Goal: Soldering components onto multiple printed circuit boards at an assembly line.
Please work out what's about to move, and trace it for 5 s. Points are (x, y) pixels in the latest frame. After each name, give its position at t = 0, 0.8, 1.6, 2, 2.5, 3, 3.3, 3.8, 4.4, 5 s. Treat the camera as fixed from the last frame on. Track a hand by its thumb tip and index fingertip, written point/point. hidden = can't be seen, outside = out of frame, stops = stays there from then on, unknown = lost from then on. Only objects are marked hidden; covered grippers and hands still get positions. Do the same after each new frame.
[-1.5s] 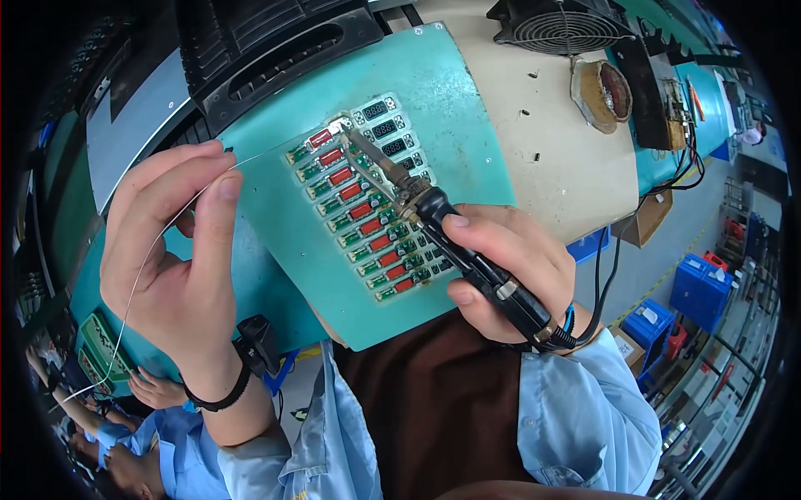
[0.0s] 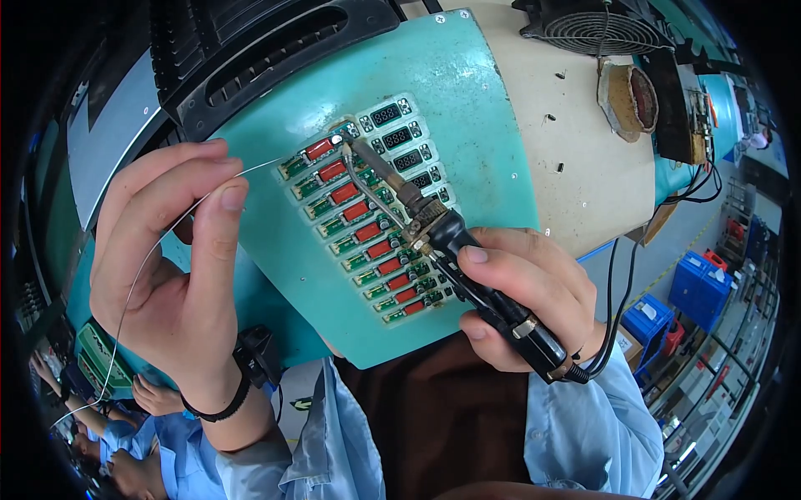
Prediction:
black soldering iron: (451, 237) (472, 249) (460, 257) (457, 257) (474, 265) (468, 278) (465, 273) (465, 272) (477, 290) (472, 286)
thin solder wire: (131, 287) (138, 298) (158, 297) (167, 297) (163, 309) (182, 318) (184, 313) (188, 312) (201, 331) (210, 323)
left hand: (220, 183)/(217, 164) (210, 202)/(210, 178) unknown
right hand: (461, 322)/(468, 250) (475, 334)/(481, 273) (467, 334)/(472, 272) (461, 339)/(469, 273) (469, 344)/(481, 282) (472, 348)/(480, 298) (470, 344)/(477, 290) (469, 345)/(475, 290) (479, 353)/(491, 309) (471, 356)/(483, 305)

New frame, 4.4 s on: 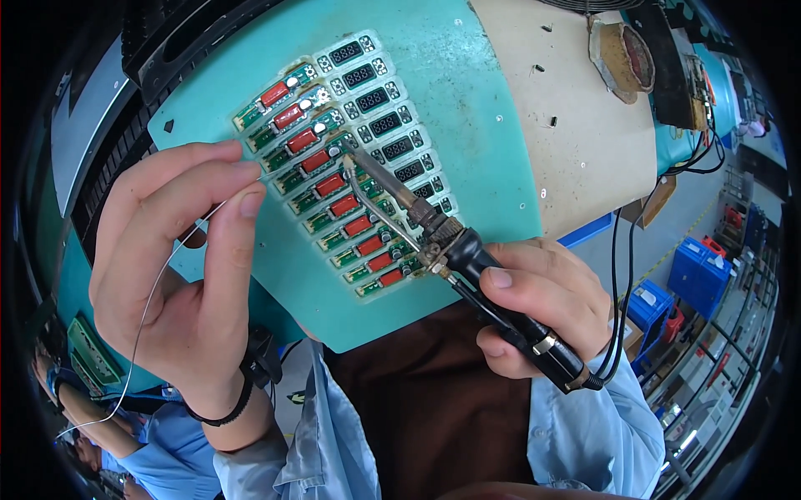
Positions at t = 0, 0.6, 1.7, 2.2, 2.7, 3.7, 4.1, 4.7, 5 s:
black soldering iron: (466, 254) (459, 250) (477, 275) (468, 269) (472, 273) (481, 280) (478, 280) (507, 279) (561, 256)
thin solder wire: (148, 300) (158, 292) (179, 325) (187, 319) (192, 317) (211, 335) (217, 325) (213, 332) (207, 472)
left hand: (230, 194)/(231, 172) (240, 189)/(245, 167) (254, 216)/(258, 194) (267, 206)/(273, 184) (279, 201)/(283, 180) (293, 214)/(302, 199) (302, 211)/(310, 198) (285, 218)/(294, 202) (316, 229)/(327, 216)
right hand: (472, 332)/(482, 273) (463, 336)/(471, 269) (479, 351)/(492, 296) (474, 348)/(483, 288) unknown

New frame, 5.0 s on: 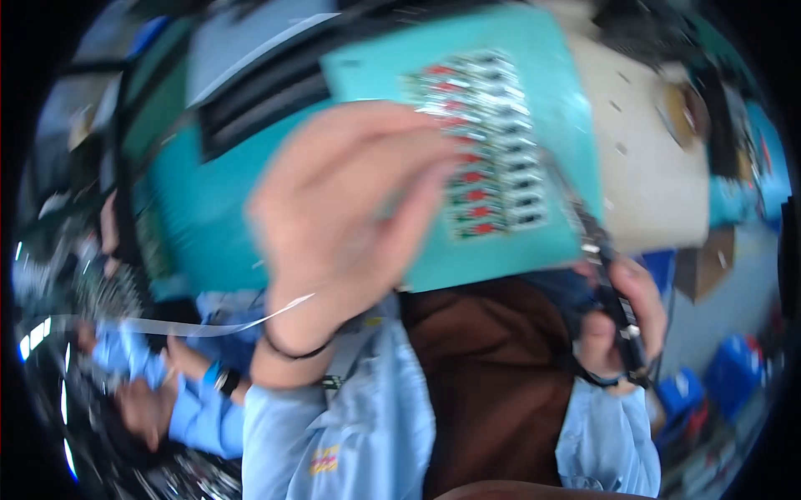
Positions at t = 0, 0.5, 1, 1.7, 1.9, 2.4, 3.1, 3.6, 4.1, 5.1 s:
black soldering iron: (597, 250) (676, 230) (686, 221) (690, 216) (684, 227) (705, 220) (618, 220) (616, 238) (602, 236) (570, 284)
thin solder wire: (238, 327) (232, 393) (220, 403) (224, 329) (278, 363) (284, 367) (313, 373) (329, 330) (402, 398) (339, 267)
left hand: (419, 163)/(434, 146) (485, 271)/(501, 281) (459, 293)/(468, 304) (505, 219)/(521, 218) (438, 219)/(452, 212) (415, 233)/(427, 226) (542, 293)/(553, 293) (535, 296)/(550, 295) (517, 312)/(530, 306) (393, 209)/(404, 194)
right hand: (580, 321)/(612, 263) (676, 280)/(690, 238) (687, 262)/(699, 227) (684, 255)/(696, 225) (681, 241)/(696, 214) (681, 237)/(699, 215) (590, 272)/(618, 267) (589, 276)/(616, 266) (571, 303)/(593, 294) (553, 350)/(578, 301)

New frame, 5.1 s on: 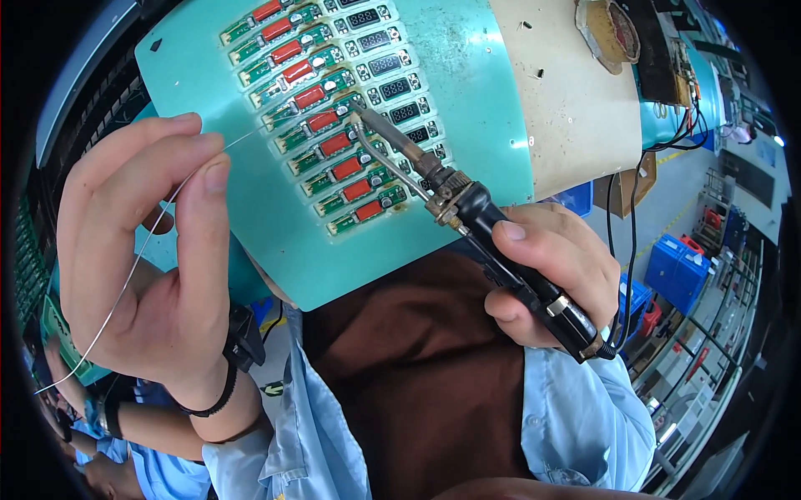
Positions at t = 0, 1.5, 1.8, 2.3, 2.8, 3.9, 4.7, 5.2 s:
black soldering iron: (477, 210) (649, 147) (637, 131) (517, 241) (463, 238) (490, 241) (462, 242) (466, 253)
thin solder wire: (133, 272) (125, 263) (119, 276) (128, 282) (125, 284) stops
left hand: (189, 165)/(192, 140) (178, 169)/(176, 149) (184, 167)/(182, 147) (192, 164)/(194, 142) (196, 166)/(198, 144) (199, 155)/(201, 132) (202, 157)/(204, 136) (207, 158)/(212, 136)
right hand: (474, 307)/(495, 232) (619, 189)/(646, 158) (630, 155)/(654, 135) (511, 316)/(541, 271) (466, 312)/(478, 257) (475, 331)/(504, 263) (459, 332)/(478, 267) unknown

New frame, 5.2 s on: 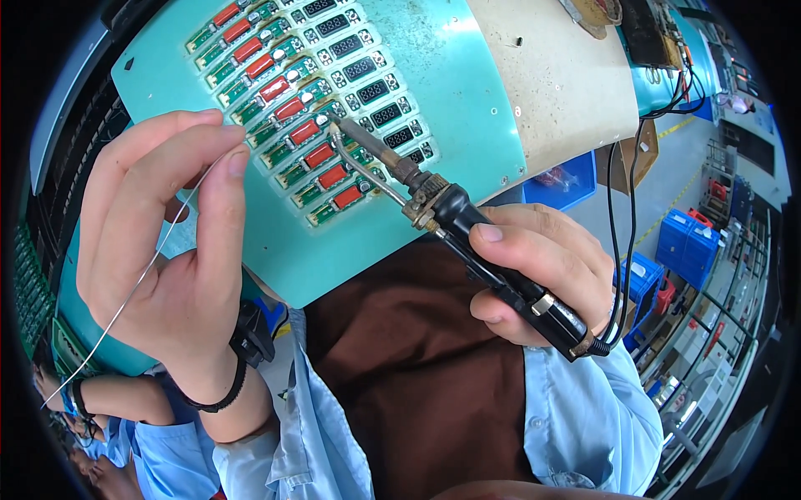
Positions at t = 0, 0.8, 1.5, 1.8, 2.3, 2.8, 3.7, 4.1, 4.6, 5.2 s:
black soldering iron: (473, 222) (480, 239) (482, 218) (482, 216) (503, 237) (490, 236) (521, 255) (495, 259) (492, 253) (494, 249)
thin solder wire: (140, 280) (159, 298) (193, 270) (190, 268) (206, 287) (218, 291) (224, 312) (227, 317) (237, 306) (223, 300)
left hand: (216, 151)/(220, 130) (233, 171)/(232, 148) (273, 155)/(278, 136) (266, 155)/(271, 136) (280, 171)/(285, 153) (293, 173)/(301, 157) (290, 187)/(298, 172) (305, 195)/(314, 182) (313, 189)/(326, 177) (304, 180)/(313, 166)

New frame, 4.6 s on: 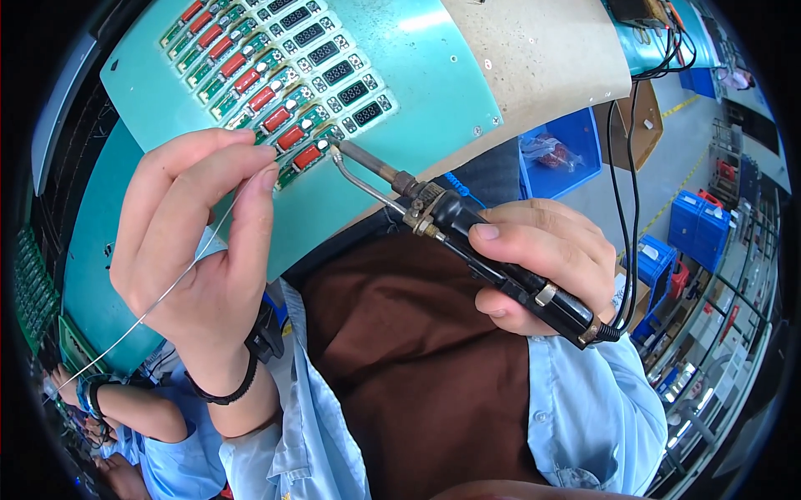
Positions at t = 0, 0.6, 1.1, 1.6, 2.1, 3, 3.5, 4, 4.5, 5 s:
black soldering iron: (454, 219) (454, 213) (534, 170) (665, 23) outside stops
thin solder wire: (171, 287) (156, 281) (122, 320) hidden outside (39, 303) (38, 307) (36, 312) (275, 484) (215, 486)
green circuit board fixture with orange lid: (290, 80) (290, 80) (290, 80) (290, 80) (290, 80) (290, 80) (293, 51) (249, 68) (249, 244) (279, 127)
left hand: (248, 164)/(254, 149) (235, 156)/(238, 138) (223, 191)/(213, 190) unknown
right hand: (467, 308)/(482, 227) (471, 312)/(486, 222) (524, 272)/(548, 168) (646, 42)/(633, 14) outside (439, 110)/(429, 110) (426, 8)/outside (457, 58)/(450, 4) unknown

